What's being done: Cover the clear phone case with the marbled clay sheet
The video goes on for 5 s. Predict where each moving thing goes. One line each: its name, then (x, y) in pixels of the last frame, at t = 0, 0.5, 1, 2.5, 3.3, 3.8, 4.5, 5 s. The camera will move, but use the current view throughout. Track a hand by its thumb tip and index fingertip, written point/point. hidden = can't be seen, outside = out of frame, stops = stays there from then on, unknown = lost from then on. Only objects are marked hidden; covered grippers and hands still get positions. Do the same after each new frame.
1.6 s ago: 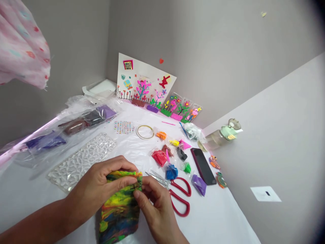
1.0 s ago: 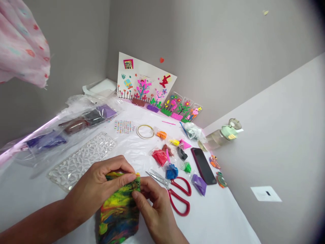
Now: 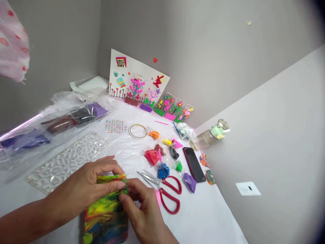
phone case covered in marbled clay: (106, 211) (107, 208) (106, 210) (108, 210) (112, 211) (119, 196) (115, 213) (115, 210)
left hand: (124, 181)/(123, 188) (125, 183)/(123, 185) (124, 184)/(118, 188) (125, 190)/(119, 189) (125, 180)/(126, 175) (115, 170)/(119, 161) (118, 172)/(110, 184) (117, 173)/(108, 180)
right hand: (119, 196)/(111, 187) (117, 194)/(113, 190) (117, 194)/(112, 192) (116, 196)/(115, 191) (125, 197)/(118, 192) (135, 190)/(129, 184) (131, 196)/(124, 192) (131, 192)/(123, 188)

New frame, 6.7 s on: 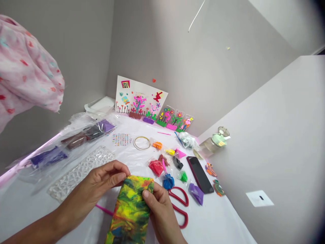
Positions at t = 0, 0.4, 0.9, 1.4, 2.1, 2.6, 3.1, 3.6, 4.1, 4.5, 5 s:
left hand: (129, 172)/(129, 179) (127, 171)/(128, 171) (128, 173)/(129, 175) (129, 176)/(126, 184) (127, 171)/(132, 172) (129, 181)/(130, 177) (127, 178)/(130, 180) (126, 175)/(132, 170) (127, 173)/(132, 170) (132, 181)/(134, 186) (117, 161)/(120, 144)
right hand: (142, 192)/(135, 188) (141, 192)/(134, 189) (144, 191)/(136, 185) (141, 191)/(136, 183) (143, 192)/(136, 185) (142, 192)/(134, 186) (141, 194)/(133, 188) (141, 195)/(133, 187) (140, 193)/(134, 189) (136, 198)/(131, 196) (138, 198)/(131, 195)

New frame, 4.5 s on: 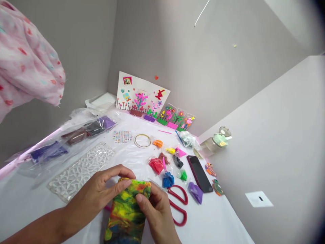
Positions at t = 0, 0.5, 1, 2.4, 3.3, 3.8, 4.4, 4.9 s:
phone case covered in marbled clay: (127, 214) (128, 208) (129, 206) (125, 218) (125, 213) (122, 203) (119, 193) (126, 200)
left hand: (133, 178)/(134, 183) (118, 157)/(121, 140) (112, 153)/(114, 149) (134, 187)/(128, 195) (134, 183)/(128, 190) unknown
right hand: (136, 195)/(131, 193) (138, 195)/(131, 192) (137, 194)/(130, 191) (134, 198)/(131, 202) (140, 196)/(132, 193) (93, 243)/(97, 203) (158, 146)/(144, 151) (141, 173)/(139, 168)

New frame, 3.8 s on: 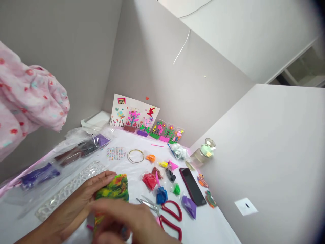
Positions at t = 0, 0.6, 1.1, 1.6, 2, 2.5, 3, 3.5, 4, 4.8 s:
phone case covered in marbled clay: (116, 223) (113, 212) (119, 220) (122, 211) (121, 210) (119, 210) (118, 212) (121, 215) (119, 215) (119, 212)
right hand: outside/(93, 221) (148, 162)/(137, 168) (134, 190)/(133, 186) (140, 188)/(137, 191) (129, 199)/(125, 191) (127, 201)/(123, 192) (125, 201)/(122, 195) (127, 199)/(124, 196) (126, 199)/(121, 198) (120, 205)/(118, 200)

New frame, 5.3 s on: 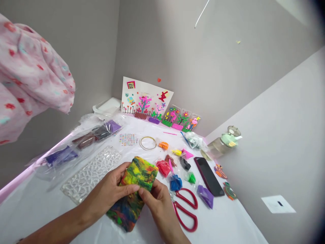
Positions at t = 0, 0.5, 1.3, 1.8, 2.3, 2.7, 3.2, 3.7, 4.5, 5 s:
phone case covered in marbled clay: (132, 194) (130, 194) (129, 203) (130, 208) (126, 206) (125, 205) (127, 204) (132, 198) (130, 203) (131, 203)
left hand: (139, 188)/(141, 171) (139, 186)/(140, 171) (140, 177)/(136, 165) (141, 183)/(139, 171) (142, 188)/(141, 168) (142, 186)/(139, 166) (140, 179)/(141, 170) (138, 174)/(138, 162) (140, 184)/(141, 171) (138, 177)/(138, 168)
right hand: (137, 188)/(133, 181) (140, 186)/(136, 181) (139, 189)/(133, 183) (136, 190)/(133, 190) (134, 194)/(130, 184) (132, 198)/(133, 181) (137, 193)/(136, 176) (141, 189)/(140, 173) (138, 194)/(135, 177) (139, 194)/(136, 177)

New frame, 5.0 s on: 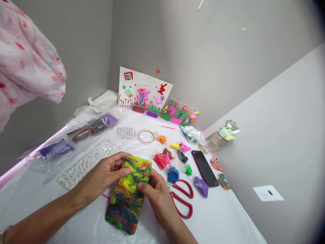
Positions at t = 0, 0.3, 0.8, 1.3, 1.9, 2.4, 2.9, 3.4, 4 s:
phone case covered in marbled clay: (129, 194) (129, 193) (128, 195) (127, 196) (122, 201) (124, 200) (122, 206) (131, 188) (131, 187)
left hand: (136, 169)/(136, 161) (135, 174)/(136, 161) (135, 175)/(136, 160) (138, 174)/(137, 160) (138, 172)/(136, 159) (138, 179)/(137, 158) (140, 189)/(140, 164) (138, 179)/(137, 158) (137, 182)/(136, 159)
right hand: (136, 186)/(134, 169) (137, 185)/(134, 169) (135, 186)/(132, 170) (134, 187)/(132, 169) (130, 188)/(126, 182) (135, 180)/(133, 186) (140, 178)/(139, 183) (141, 176)/(136, 172) (134, 185)/(129, 183)

